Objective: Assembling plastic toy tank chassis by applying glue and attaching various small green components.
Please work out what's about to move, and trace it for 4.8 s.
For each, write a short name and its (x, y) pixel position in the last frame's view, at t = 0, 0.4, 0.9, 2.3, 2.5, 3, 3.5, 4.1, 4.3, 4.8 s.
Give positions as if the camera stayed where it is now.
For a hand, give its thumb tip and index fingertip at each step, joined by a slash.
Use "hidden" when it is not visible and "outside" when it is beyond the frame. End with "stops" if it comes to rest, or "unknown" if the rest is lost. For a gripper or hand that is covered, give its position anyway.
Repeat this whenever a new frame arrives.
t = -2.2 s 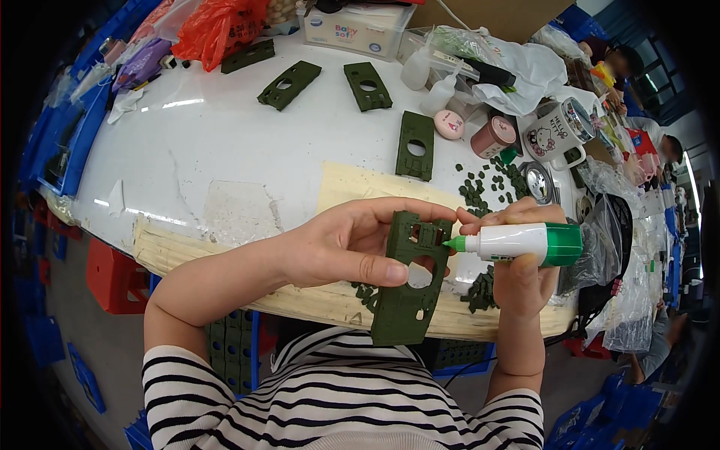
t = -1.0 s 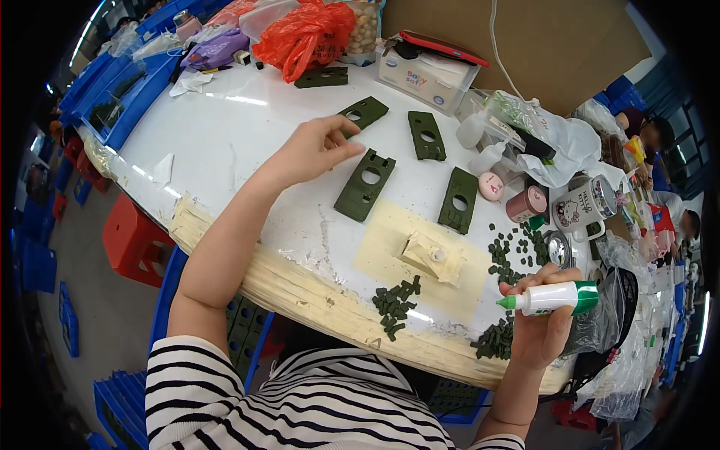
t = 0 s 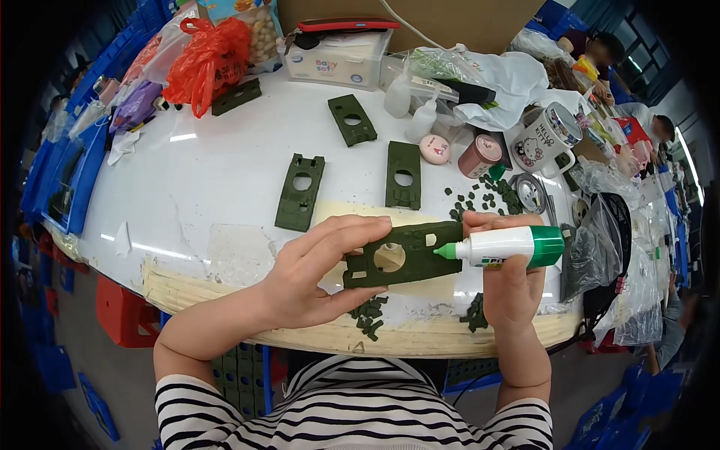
white and green glue pen: (503, 246) (495, 245) (493, 245) hidden (494, 248) (517, 245) (494, 268) (453, 279) stops
green toy tank hull: (403, 254) (401, 258) (400, 258) (400, 258) (400, 258) (400, 257) (387, 298) (396, 320) stops
right hand: (514, 260)/(496, 219) (494, 261)/(493, 219) (493, 260)/(491, 219) unknown

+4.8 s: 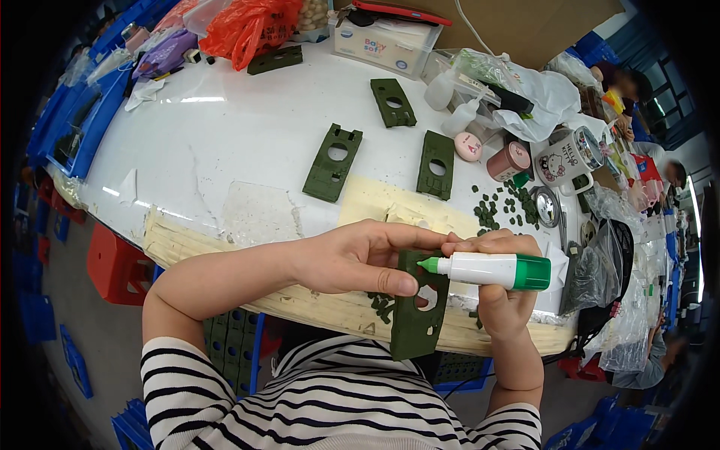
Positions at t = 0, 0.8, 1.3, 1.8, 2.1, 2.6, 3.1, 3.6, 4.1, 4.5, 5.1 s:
white and green glue pen: (487, 269) (486, 275) (485, 276) (505, 267) (514, 264) (509, 264) (509, 265) (509, 267) (508, 268) (531, 254) (551, 253)
green toy tank hull: (419, 304) (419, 306) (418, 306) (417, 307) (414, 307) (415, 306) (415, 306) (414, 306) (413, 306) (411, 300) (281, 143)
right hand: (479, 296)/(481, 244) (482, 301)/(478, 246) (480, 300)/(479, 248) (513, 291)/(497, 240) (523, 285)/(509, 241) (509, 283)/(505, 241) (509, 281)/(505, 243) (513, 284)/(506, 242) (508, 284)/(503, 245) (556, 268)/(520, 234) (578, 266)/(547, 235)

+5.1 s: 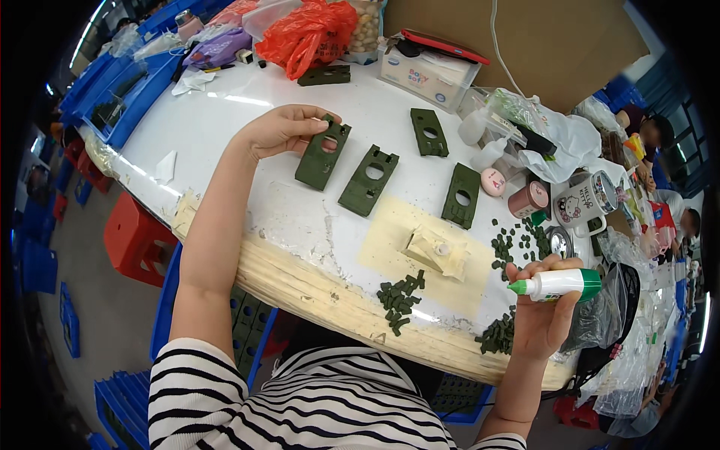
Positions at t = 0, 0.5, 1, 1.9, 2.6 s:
white and green glue pen: (557, 283) (558, 281) (572, 278) (521, 265) (544, 260)
green toy tank hull: (323, 154) (329, 171) stops
green toy tank hull: (429, 132) (429, 132) (434, 131) (465, 195) (463, 242)
left hand: (326, 124)/(338, 121) (332, 122)/(337, 108) (407, 120)/(434, 115) (451, 191)/(467, 162) (453, 290)/(470, 224)
right hand: (580, 296)/(555, 267) (581, 293)/(558, 260) (589, 291)/(575, 257) (544, 274)/(513, 245) (566, 268)/(540, 241)

